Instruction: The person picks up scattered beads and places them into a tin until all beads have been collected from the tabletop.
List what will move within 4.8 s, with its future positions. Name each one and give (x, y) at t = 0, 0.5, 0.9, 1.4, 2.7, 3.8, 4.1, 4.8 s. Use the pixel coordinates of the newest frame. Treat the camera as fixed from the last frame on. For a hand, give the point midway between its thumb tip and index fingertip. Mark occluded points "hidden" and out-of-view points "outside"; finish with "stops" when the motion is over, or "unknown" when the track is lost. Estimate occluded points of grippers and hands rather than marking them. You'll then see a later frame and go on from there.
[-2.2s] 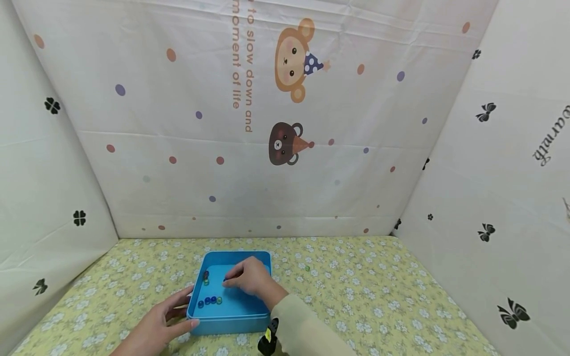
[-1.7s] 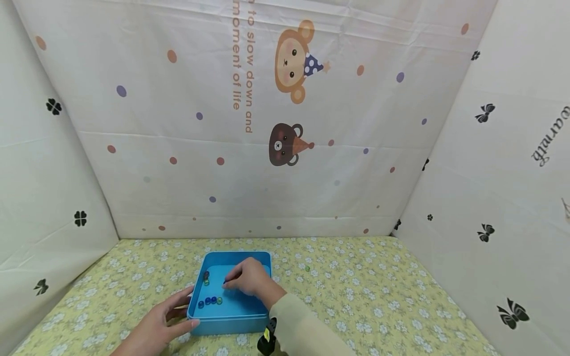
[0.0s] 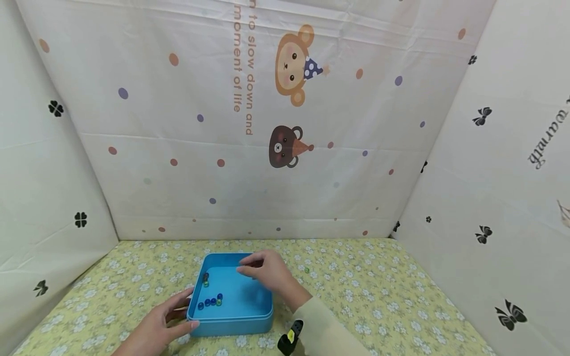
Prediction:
right hand: (238, 270) (257, 259) (278, 257) (296, 254) (307, 270) (307, 274) stops

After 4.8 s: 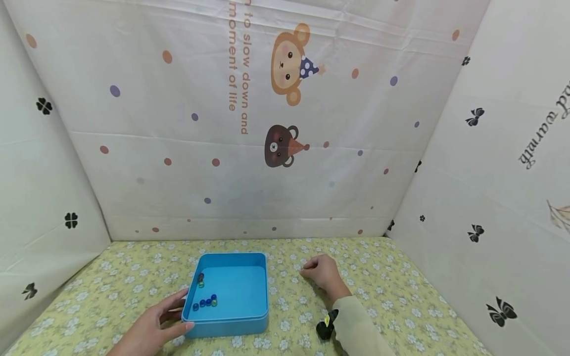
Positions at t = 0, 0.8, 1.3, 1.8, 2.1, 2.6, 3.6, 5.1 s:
clear greenish glass bead: hidden hidden hidden hidden hidden (301, 274) (288, 281) (252, 278)
right hand: (303, 274) (304, 275) (304, 275) (304, 274) (303, 274) (302, 277) (287, 286) (251, 283)

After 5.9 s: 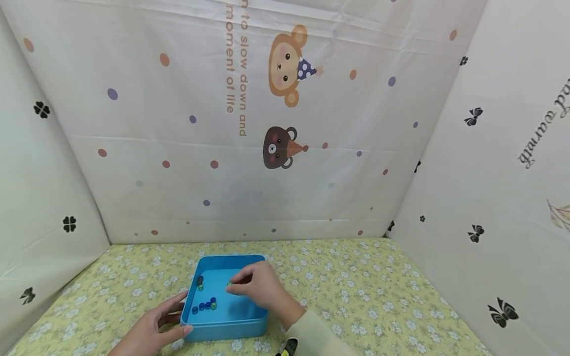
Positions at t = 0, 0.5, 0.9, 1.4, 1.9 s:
clear greenish glass bead: (229, 285) (225, 285) (221, 291) stops
right hand: (226, 291) (222, 292) (218, 296) stops

